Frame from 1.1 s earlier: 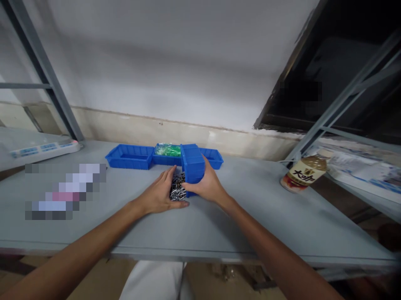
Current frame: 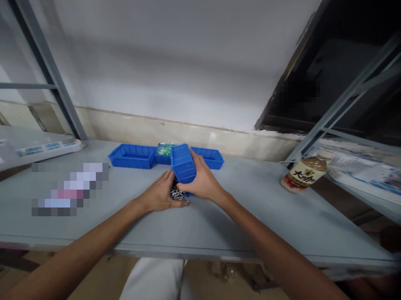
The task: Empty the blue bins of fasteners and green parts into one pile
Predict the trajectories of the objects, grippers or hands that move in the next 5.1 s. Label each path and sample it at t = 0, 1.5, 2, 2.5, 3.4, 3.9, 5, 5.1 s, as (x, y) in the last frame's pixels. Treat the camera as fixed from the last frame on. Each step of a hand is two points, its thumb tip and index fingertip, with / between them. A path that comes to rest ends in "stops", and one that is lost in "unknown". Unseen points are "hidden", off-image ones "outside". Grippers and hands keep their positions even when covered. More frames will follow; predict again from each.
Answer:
blue plastic bin: (183, 165) (188, 165) (196, 166) (208, 167) (228, 170) (237, 167) (246, 167) (247, 170)
left hand: (188, 204)/(187, 173) (185, 207)/(185, 176) (185, 207)/(184, 173) (183, 207)/(190, 178) (185, 209)/(191, 181) (185, 208)/(186, 177) stops
right hand: (180, 185)/(188, 148) (186, 184)/(191, 146) (194, 185)/(199, 147) unknown

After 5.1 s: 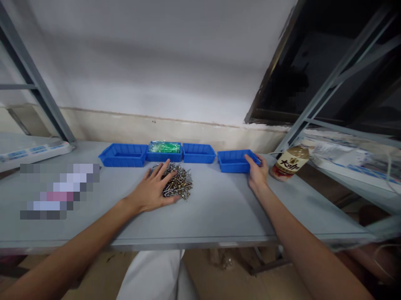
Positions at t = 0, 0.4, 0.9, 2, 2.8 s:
blue plastic bin: (237, 162) (232, 161) (231, 161) stops
left hand: (179, 197)/(177, 173) (167, 174)/(164, 167) (168, 176)/(164, 168) (147, 149)/(146, 148) (149, 152)/(145, 141)
right hand: (245, 155)/(254, 154) (241, 159)/(244, 155) (241, 156)/(243, 154) (235, 154)/(235, 153) (240, 152)/(245, 147)

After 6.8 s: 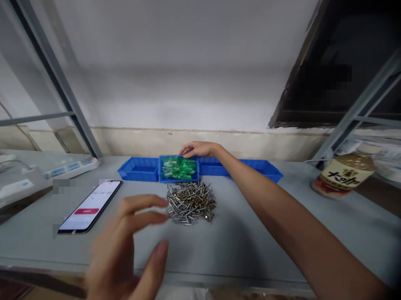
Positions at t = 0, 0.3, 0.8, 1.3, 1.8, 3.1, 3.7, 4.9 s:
blue plastic bin: (179, 169) (179, 172) (183, 170) (194, 174) (196, 174) (199, 176) stops
bunch of small green bags: (179, 168) (180, 171) (188, 172) (200, 173) (202, 175) (204, 177) (203, 178) (205, 181)
right hand: (185, 157)/(179, 156) (185, 161)/(179, 159) (189, 161)/(184, 157) (197, 156)/(195, 155) (202, 154)/(202, 158) (204, 155)/(204, 159) (204, 156)/(203, 159) (204, 157)/(203, 151)

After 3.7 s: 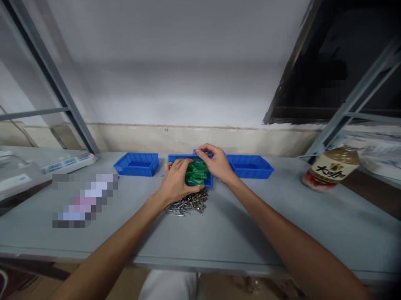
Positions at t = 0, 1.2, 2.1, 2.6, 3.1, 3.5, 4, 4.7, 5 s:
blue plastic bin: (190, 171) (189, 172) (187, 176) (191, 170) (215, 148) (220, 152) (220, 153) (211, 152) (183, 143)
bunch of small green bags: (195, 172) (197, 175) (196, 183) (194, 185) (187, 175) (191, 179) (187, 179) (195, 187) (194, 189)
left hand: (202, 185)/(195, 162) (202, 186)/(197, 162) (203, 193)/(196, 177) (200, 191)/(194, 175) (193, 180)/(185, 171) (199, 189)/(190, 176) (201, 187)/(193, 177) (204, 210)/(198, 184) (199, 208)/(200, 186)
right hand: (196, 151)/(196, 153) (195, 151)/(195, 146) (198, 148)/(198, 153) (204, 144)/(205, 151) (239, 128)/(236, 138) (244, 131)/(241, 139) (243, 132)/(241, 140) (235, 135)/(231, 143) (199, 122)/(198, 131)

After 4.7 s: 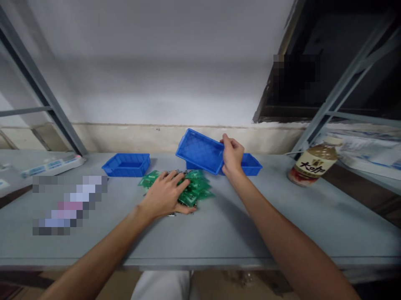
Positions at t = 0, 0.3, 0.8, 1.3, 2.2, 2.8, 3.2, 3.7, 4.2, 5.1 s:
blue plastic bin: (201, 151) (174, 143) (167, 154) (167, 159) (167, 159) (167, 159) (167, 156) (166, 158) stops
left hand: (194, 209)/(188, 184) (190, 207)/(190, 185) (190, 209)/(188, 183) (188, 215)/(189, 184) (157, 165)/(153, 162) (160, 161)/(153, 161) (159, 160)/(155, 160) (147, 165)/(153, 159) (145, 163)/(149, 155) (154, 162)/(152, 162)
right hand: (224, 134)/(221, 142) (189, 122)/(189, 131) (176, 131)/(178, 137) (180, 133)/(180, 139) (196, 158)/(191, 157) (197, 160)/(191, 160) (196, 161)/(191, 160) (198, 162)/(192, 162) stops

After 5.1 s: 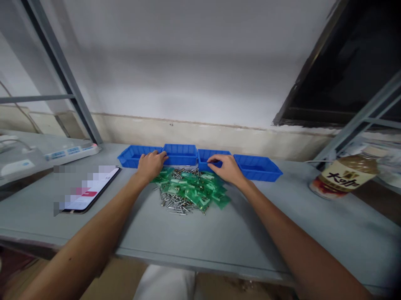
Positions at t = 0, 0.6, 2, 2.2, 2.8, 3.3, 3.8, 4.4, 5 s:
single small green bag: hidden hidden hidden hidden hidden hidden (209, 182) (207, 159) (201, 163)
left hand: (167, 157)/(164, 157) (166, 159)/(163, 159) (169, 161)/(165, 158) (169, 160)/(166, 158) (169, 160)/(166, 158) (168, 159)/(166, 158) (173, 157)/(173, 149) (191, 156)/(192, 155) (197, 163)/(197, 158)
right hand: (210, 164)/(206, 164) (210, 163)/(206, 163) (244, 146)/(237, 154) (242, 145)/(235, 153) (228, 159)/(230, 163) (228, 159)/(229, 163) (206, 173)/(204, 169) (213, 154)/(212, 154) (205, 157)/(204, 156)

